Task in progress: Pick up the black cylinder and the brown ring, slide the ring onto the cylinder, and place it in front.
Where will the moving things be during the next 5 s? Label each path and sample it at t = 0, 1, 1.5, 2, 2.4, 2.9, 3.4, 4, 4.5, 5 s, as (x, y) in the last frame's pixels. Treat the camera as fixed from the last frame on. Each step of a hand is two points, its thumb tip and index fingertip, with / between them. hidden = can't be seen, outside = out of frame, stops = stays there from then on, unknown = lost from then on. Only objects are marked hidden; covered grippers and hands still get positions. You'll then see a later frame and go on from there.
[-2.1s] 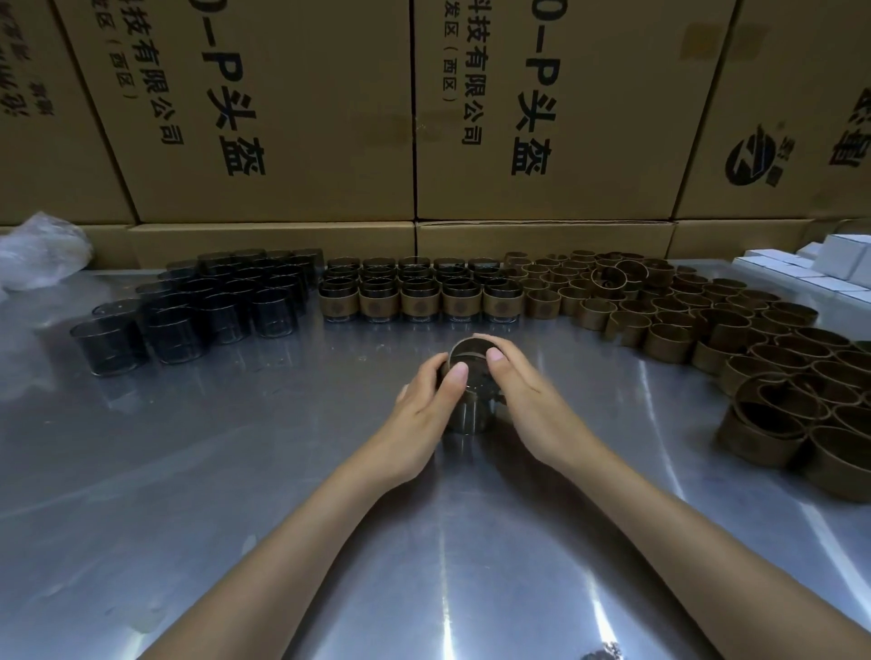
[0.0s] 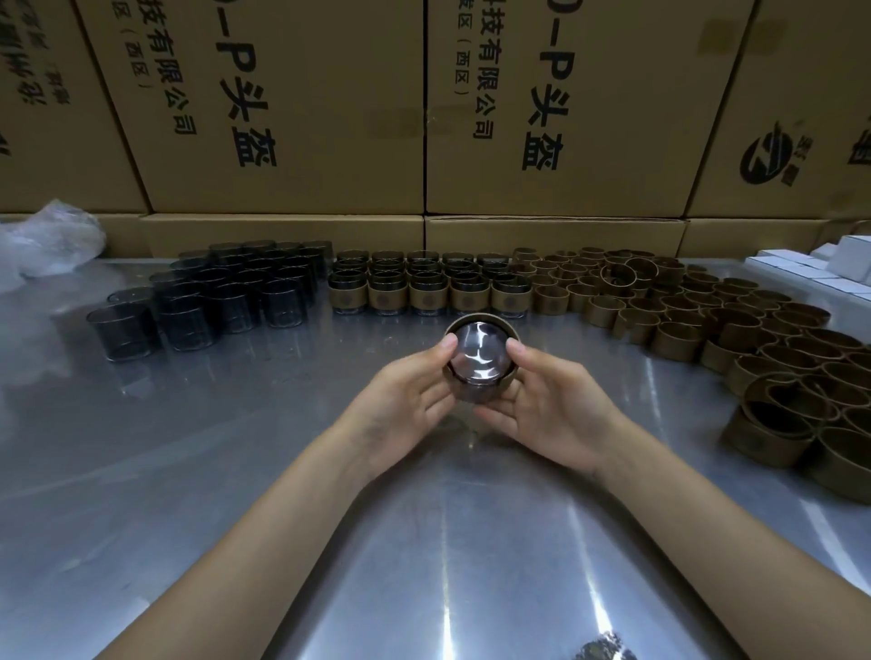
black translucent cylinder: (480, 358) (490, 415) (487, 420) (491, 396) (436, 371) (357, 322) (342, 309) stops
brown ring: (482, 354) (489, 396) (485, 397) (491, 392) (436, 378) (358, 326) (343, 314) stops
left hand: (453, 346)/(479, 354) (451, 324)/(483, 392) (448, 322)/(490, 390) (498, 381)/(491, 361) (454, 383)/(430, 340) (372, 324)/(337, 305) (351, 308)/(317, 290) (349, 307)/(311, 290) (278, 335)/(277, 317) (227, 332)/(209, 324)
right hand: (500, 347)/(461, 351) (505, 324)/(488, 378) (508, 323)/(484, 387) (513, 327)/(497, 380) (480, 353)/(485, 353) (465, 387)/(466, 394) stops

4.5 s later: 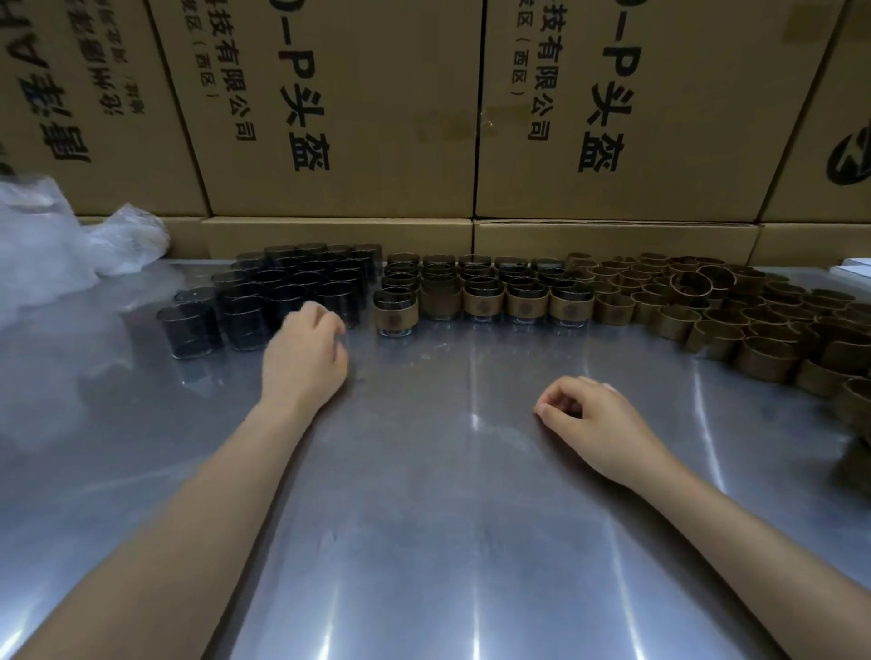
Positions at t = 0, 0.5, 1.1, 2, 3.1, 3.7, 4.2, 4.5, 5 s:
black translucent cylinder: (246, 324) (247, 322) (511, 389) (551, 381) (550, 403) stops
brown ring: (713, 340) (713, 340) (713, 340) (713, 340) (717, 339) (714, 336) (633, 348) (573, 363) (550, 364)
left hand: (336, 338)/(335, 320) (286, 333)/(269, 325) (533, 402)/(526, 394) (505, 353)/(524, 380) (497, 353)/(519, 383) (494, 352)/(510, 383) (502, 349)/(518, 367) (566, 359)/(569, 364) (530, 349)/(546, 369)
right hand: (534, 403)/(536, 414) (536, 402)/(537, 413) (525, 425)/(528, 410) (530, 392)/(548, 343) (668, 353)/(699, 337) (693, 329)/(703, 330) (644, 343)/(626, 376) (600, 360)/(568, 403) (570, 369)/(568, 361)

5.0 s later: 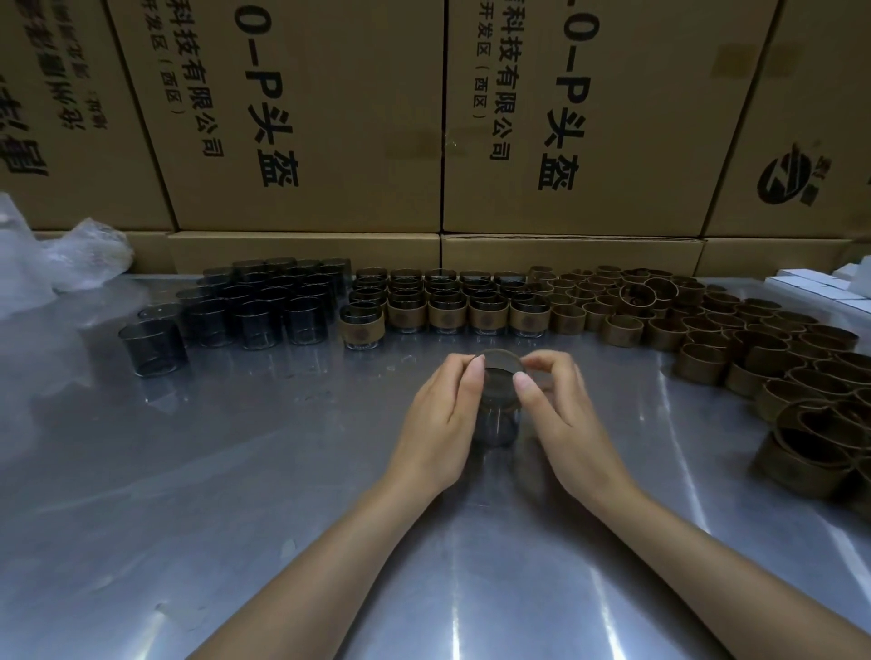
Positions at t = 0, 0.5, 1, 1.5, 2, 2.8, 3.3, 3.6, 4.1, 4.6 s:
black translucent cylinder: (495, 414) (495, 414) (502, 416) (521, 402) (524, 400) (529, 392) (523, 416) (540, 451) (534, 452) (478, 423)
brown ring: (498, 374) (499, 379) (500, 377) (520, 364) (525, 376) (531, 389) (523, 396) (538, 435) (534, 434) (478, 426)
left hand: (478, 361)/(496, 378) (509, 372)/(516, 362) (480, 361)/(516, 363) (491, 342)/(528, 361) (493, 353)/(527, 363) (505, 374)/(535, 388) (485, 338)/(522, 390) (494, 350)/(510, 437) (497, 350)/(506, 437) (461, 359)/(464, 403)
right hand: (514, 378)/(515, 371) (525, 374)/(508, 368) (521, 365)/(483, 374) (550, 354)/(504, 359) (547, 353)/(507, 359) (575, 379)/(513, 372) (556, 340)/(502, 387) (554, 349)/(554, 417) (560, 349)/(552, 420) (475, 422)/(495, 412)

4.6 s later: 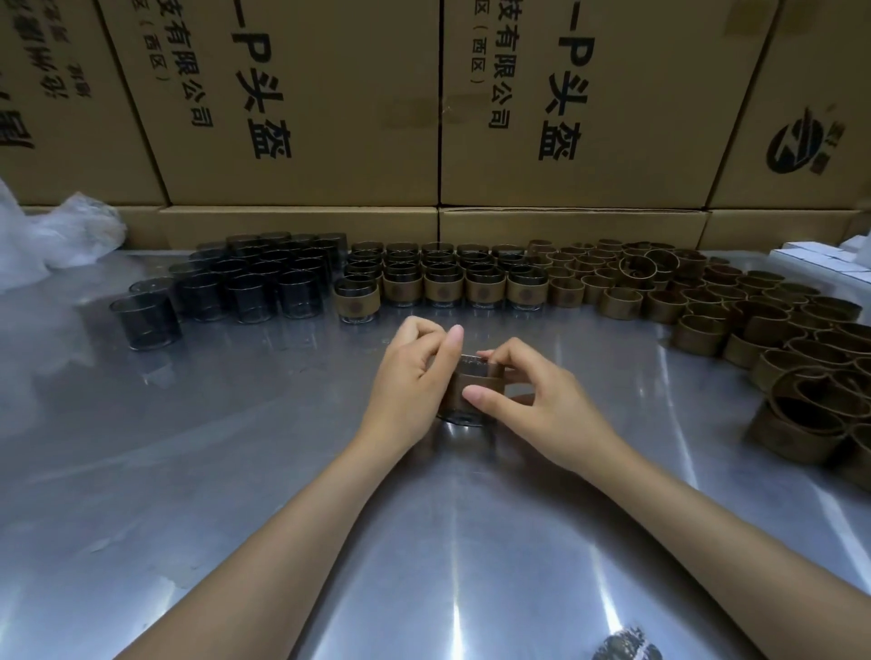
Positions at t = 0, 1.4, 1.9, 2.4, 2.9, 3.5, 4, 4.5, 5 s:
black translucent cylinder: (470, 391) (406, 301) stops
brown ring: (470, 393) (406, 306) stops
black translucent cylinder: (146, 320) (146, 320) (146, 320) (146, 320) (146, 320) (170, 316) (359, 334) (438, 352) (469, 348)
left hand: (454, 328)/(457, 373) (365, 300)/(339, 269) (366, 301)/(339, 268) (339, 307)/(311, 278) (246, 330)/(242, 309) (227, 331)/(201, 339) (396, 361)/(394, 350) (443, 362)/(465, 354) (443, 360)/(453, 311)
right hand: (466, 389)/(487, 381) (395, 300)/(424, 298) (389, 303)/(429, 316) (408, 338)/(418, 345) (400, 387)/(406, 388) (398, 385)/(406, 387) (417, 380)/(433, 363) (438, 388)/(469, 341) (447, 363)/(482, 306)

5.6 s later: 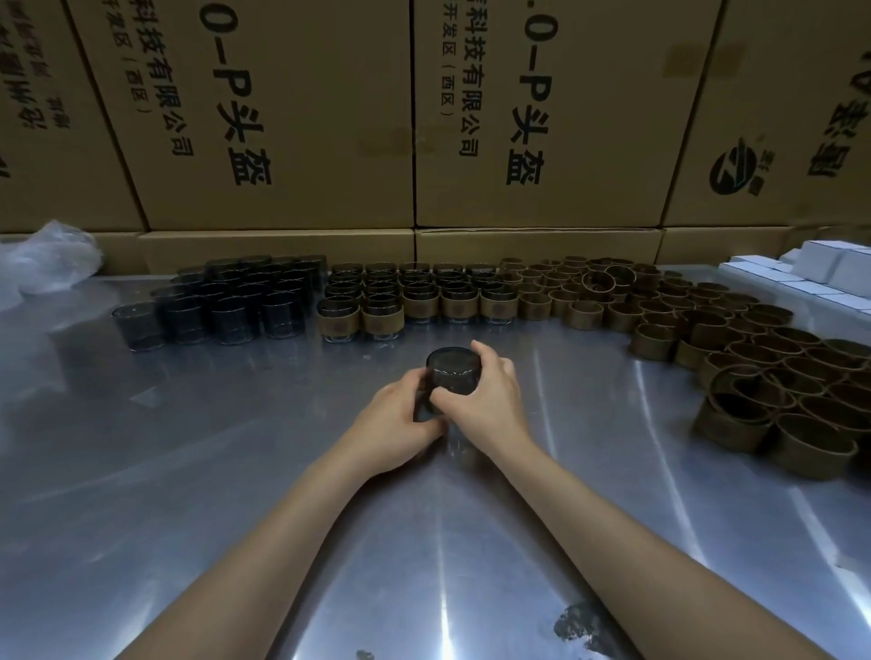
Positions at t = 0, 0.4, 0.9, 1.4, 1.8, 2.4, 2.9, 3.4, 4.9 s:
brown ring: (750, 391) (750, 391) (740, 388) (660, 373) (583, 358) (436, 330) (453, 351) (466, 355) (457, 340)
left hand: (444, 416)/(439, 367) (444, 409)/(435, 358) (445, 409)/(437, 361) (438, 378)/(424, 341) (422, 349)/(450, 326) (433, 330)/(421, 326) (433, 337)/(460, 336) (450, 350)/(454, 365) (434, 326)/(456, 344)
right hand: (430, 387)/(471, 335) (574, 345)/(600, 333) (638, 374)/(662, 355) (565, 335)/(529, 312) (433, 391)/(404, 366) (433, 356)/(456, 308) (456, 335)/(456, 320) (486, 336)/(459, 328) (486, 319)/(452, 337)

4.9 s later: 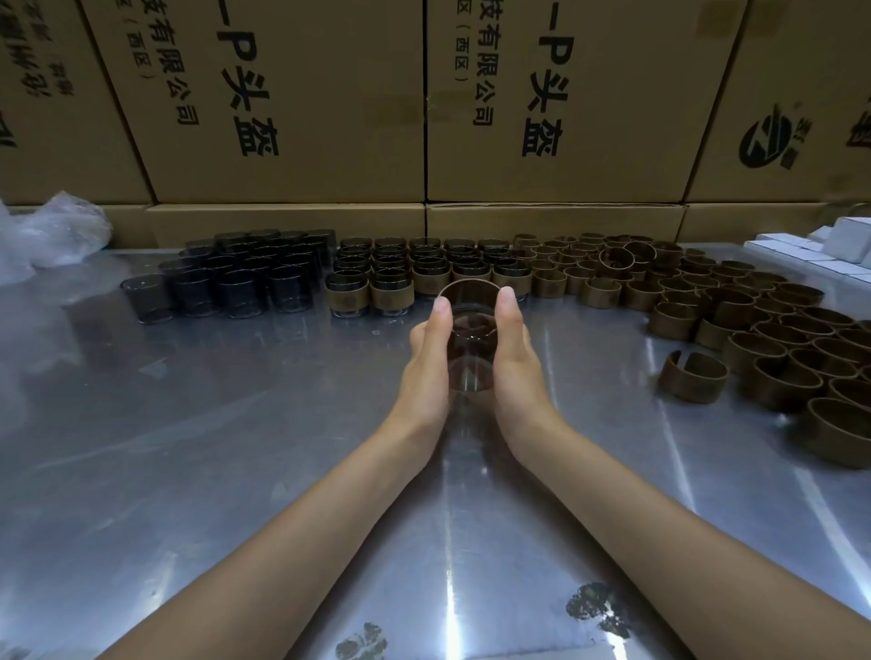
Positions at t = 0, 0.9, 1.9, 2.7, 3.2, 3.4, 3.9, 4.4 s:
black translucent cylinder: (471, 352) (456, 357) (470, 326) (475, 393) (431, 358) (441, 347) (443, 301) (434, 293)
brown ring: (471, 310) (457, 331) (469, 331) (473, 371) (432, 362) (442, 353) (444, 306) (435, 299)
left hand: (447, 298)/(469, 319) (439, 309)/(457, 310) (435, 312)/(481, 321) (446, 307)/(474, 368) (392, 295)/(421, 316) (340, 292)/(335, 284) (335, 290)/(314, 271) (341, 289)/(320, 267)
right hand: (502, 291)/(465, 311) (477, 318)/(442, 349) (500, 301)/(452, 310) (489, 296)/(484, 357) (423, 367)/(448, 356) (427, 363)/(452, 324) (423, 302)/(462, 291) (418, 301)/(457, 320)

